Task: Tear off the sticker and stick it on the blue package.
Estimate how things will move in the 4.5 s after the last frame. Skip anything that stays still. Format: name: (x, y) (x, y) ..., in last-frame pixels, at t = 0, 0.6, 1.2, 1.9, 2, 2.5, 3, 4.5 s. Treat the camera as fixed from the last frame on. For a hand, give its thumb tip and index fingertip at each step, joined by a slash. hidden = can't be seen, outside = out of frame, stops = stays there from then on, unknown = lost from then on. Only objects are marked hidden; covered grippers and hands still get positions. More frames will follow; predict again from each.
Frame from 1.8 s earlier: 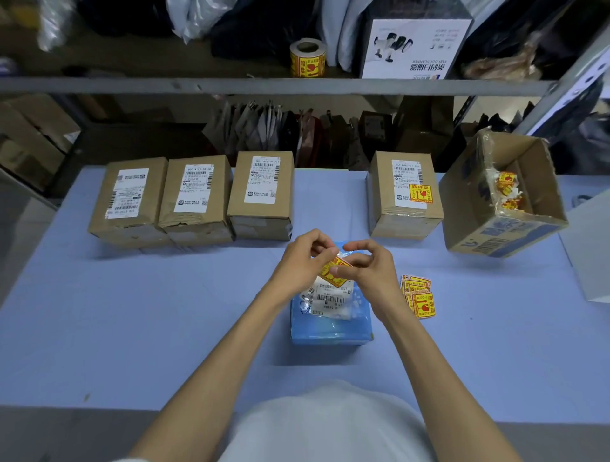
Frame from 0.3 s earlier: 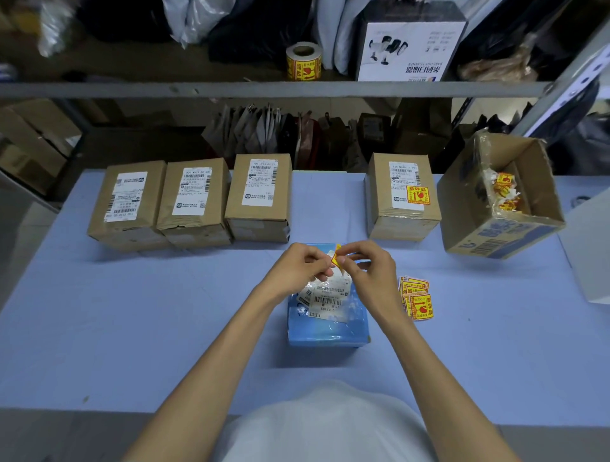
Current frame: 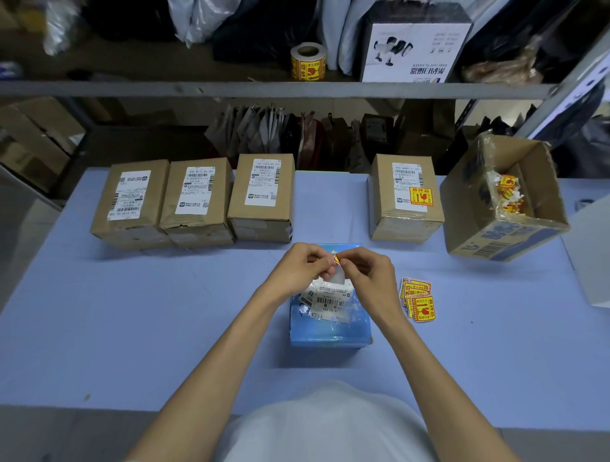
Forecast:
white sticker backing paper: hidden hidden hidden (334, 270) (334, 271) (332, 271) (328, 275) (293, 259)
left hand: (333, 258)/(337, 265) (331, 260)/(336, 265) (332, 259)/(334, 263) (339, 255)/(338, 264) (336, 253)/(336, 261) (331, 254)/(333, 263) (345, 250)/(334, 262) (298, 249)/(301, 246)
right hand: (345, 263)/(335, 259) (344, 262)/(336, 260) (340, 260)/(335, 259) (348, 256)/(340, 261) (349, 257)/(341, 260) (349, 260)/(345, 263) (338, 257)/(335, 263) (354, 255)/(350, 257)

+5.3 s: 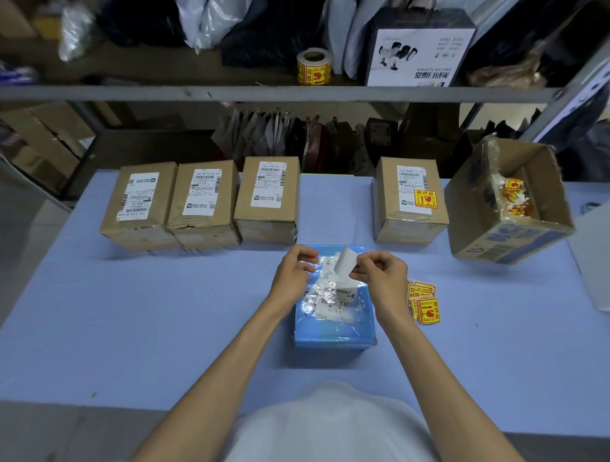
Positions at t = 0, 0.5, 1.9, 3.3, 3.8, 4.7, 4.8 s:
yellow fragile sticker: (345, 262) (350, 267) (346, 279) (348, 305) (344, 308) stops
left hand: (299, 269)/(317, 258) (352, 271)/(343, 268) (324, 277)/(321, 275) (338, 303)/(324, 297) (337, 310)/(324, 303) (342, 316)/(342, 306) (337, 312)/(340, 307)
right hand: (360, 260)/(357, 260) (359, 267)/(353, 268) (357, 281)/(359, 285) (359, 307)/(359, 309) (356, 309)/(358, 311) (349, 314)/(349, 302) (364, 305)/(354, 302)

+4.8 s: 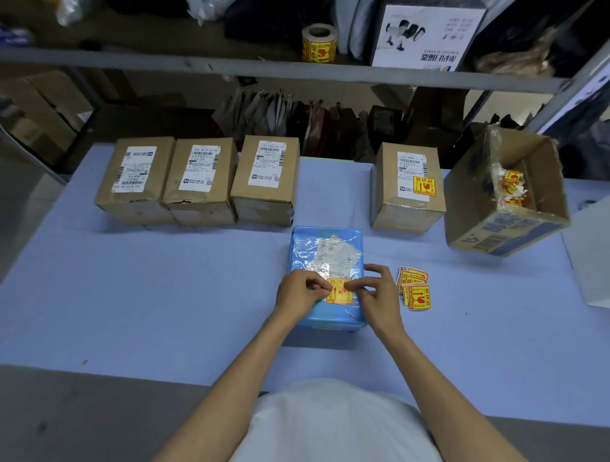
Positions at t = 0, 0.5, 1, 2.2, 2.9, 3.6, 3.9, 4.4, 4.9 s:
white sticker backing paper: hidden hidden (309, 248) (383, 208) (435, 210) hidden hidden hidden hidden
left hand: (328, 293)/(332, 288) (318, 287)/(330, 276) (312, 255)/(325, 239) (381, 206)/(385, 207) (433, 212)/(433, 208) (507, 184)/(516, 184) (523, 155)/(525, 151) (418, 176)/(429, 176) (315, 268)/(302, 242)
right hand: (357, 287)/(346, 283) (356, 281)/(349, 276) (317, 258)/(310, 251) (387, 204)/(389, 206) (438, 210)/(433, 204) (545, 177)/(547, 173) (569, 160)/(558, 154) (465, 171)/(465, 169) (353, 258)/(366, 250)

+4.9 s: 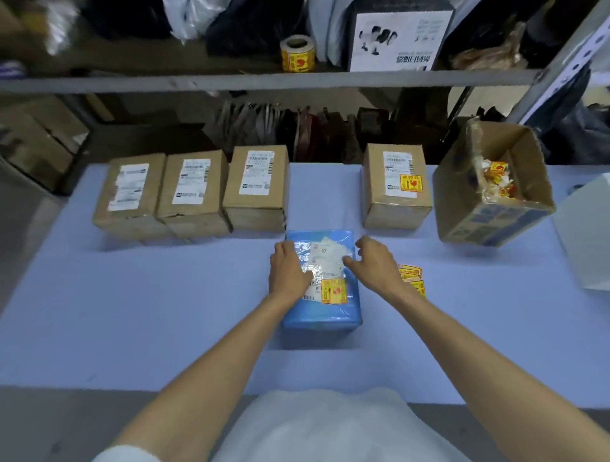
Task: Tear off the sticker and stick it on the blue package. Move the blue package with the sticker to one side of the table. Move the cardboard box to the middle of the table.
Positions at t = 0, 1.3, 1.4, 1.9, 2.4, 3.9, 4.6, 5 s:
blue package: (322, 280) (329, 197) (329, 192) (326, 179) (331, 183) stops
cardboard box with shipping label: (256, 188) (256, 188) (256, 188) (256, 188) (261, 187) (326, 272) stops
yellow fragile sticker: (334, 291) (340, 203) (341, 197) (334, 186) (342, 189) stops
left hand: (308, 270)/(295, 246) (316, 206)/(309, 191) (316, 198)/(310, 184) (298, 177)/(294, 162) (252, 192)/(238, 170) (318, 287)/(293, 250) (315, 283)/(292, 250) (313, 282)/(291, 249)
right hand: (345, 258)/(357, 249) (339, 206)/(349, 196) (341, 199)/(351, 189) (333, 183)/(339, 169) (270, 194)/(283, 176) (337, 287)/(356, 252) (407, 282)/(420, 275) (406, 289)/(423, 292)

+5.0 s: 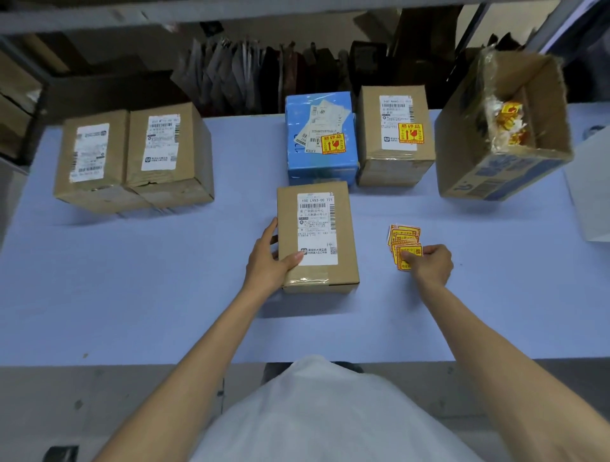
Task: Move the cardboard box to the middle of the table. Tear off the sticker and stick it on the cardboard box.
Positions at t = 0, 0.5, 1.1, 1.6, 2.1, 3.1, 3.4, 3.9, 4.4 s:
yellow fragile sticker: (409, 257) (413, 247) (307, 207) (314, 208) (312, 207) (301, 205) (302, 206) (305, 204) (308, 205)
left hand: (303, 252)/(277, 216) (304, 253)/(277, 217) (306, 199)/(302, 197) (302, 200)/(302, 198) (300, 204)/(302, 205) (301, 207)/(304, 210) (302, 201)/(307, 205) (307, 199)/(311, 201) (307, 196)/(313, 198)
right hand: (403, 252)/(420, 253) (412, 240)/(414, 245) (315, 202)/(319, 192) (324, 206)/(329, 201) (324, 195)/(319, 192) (310, 203)/(310, 200) (307, 202)/(306, 203) (314, 197)/(308, 199) (317, 193)/(309, 196)

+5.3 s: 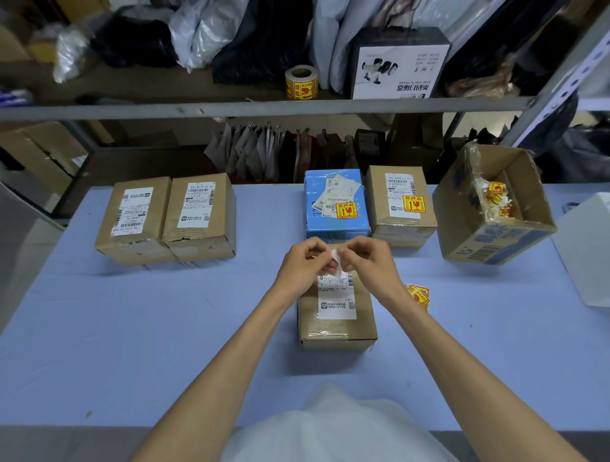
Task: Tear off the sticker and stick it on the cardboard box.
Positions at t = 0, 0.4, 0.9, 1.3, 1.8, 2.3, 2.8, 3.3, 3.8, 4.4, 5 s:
yellow fragile sticker: (337, 261) (338, 260) (337, 249) (334, 247) (343, 252) (341, 251) (340, 254) (345, 257) (334, 250) (351, 256) (338, 269)
white sticker backing paper: hidden hidden (329, 254) (325, 249) (303, 251) (311, 260) hidden hidden hidden hidden hidden
left hand: (329, 252)/(333, 256) (341, 242)/(337, 254) (331, 243)/(333, 249) (324, 239)/(323, 238) (300, 245)/(301, 241) (306, 235)/(312, 257) (314, 231)/(314, 253) (337, 247)/(334, 247) (325, 245)/(326, 248) (275, 254)/(277, 238) (303, 271)/(313, 271)
right hand: (340, 251)/(336, 255) (342, 248)/(336, 252) (345, 246)/(340, 249) (344, 247)/(340, 251) (359, 246)/(354, 249) (357, 247)/(352, 250) (357, 246)/(351, 251) (353, 248)/(347, 254) (349, 251)/(344, 254) (364, 256)/(363, 259) (350, 270)/(351, 274)

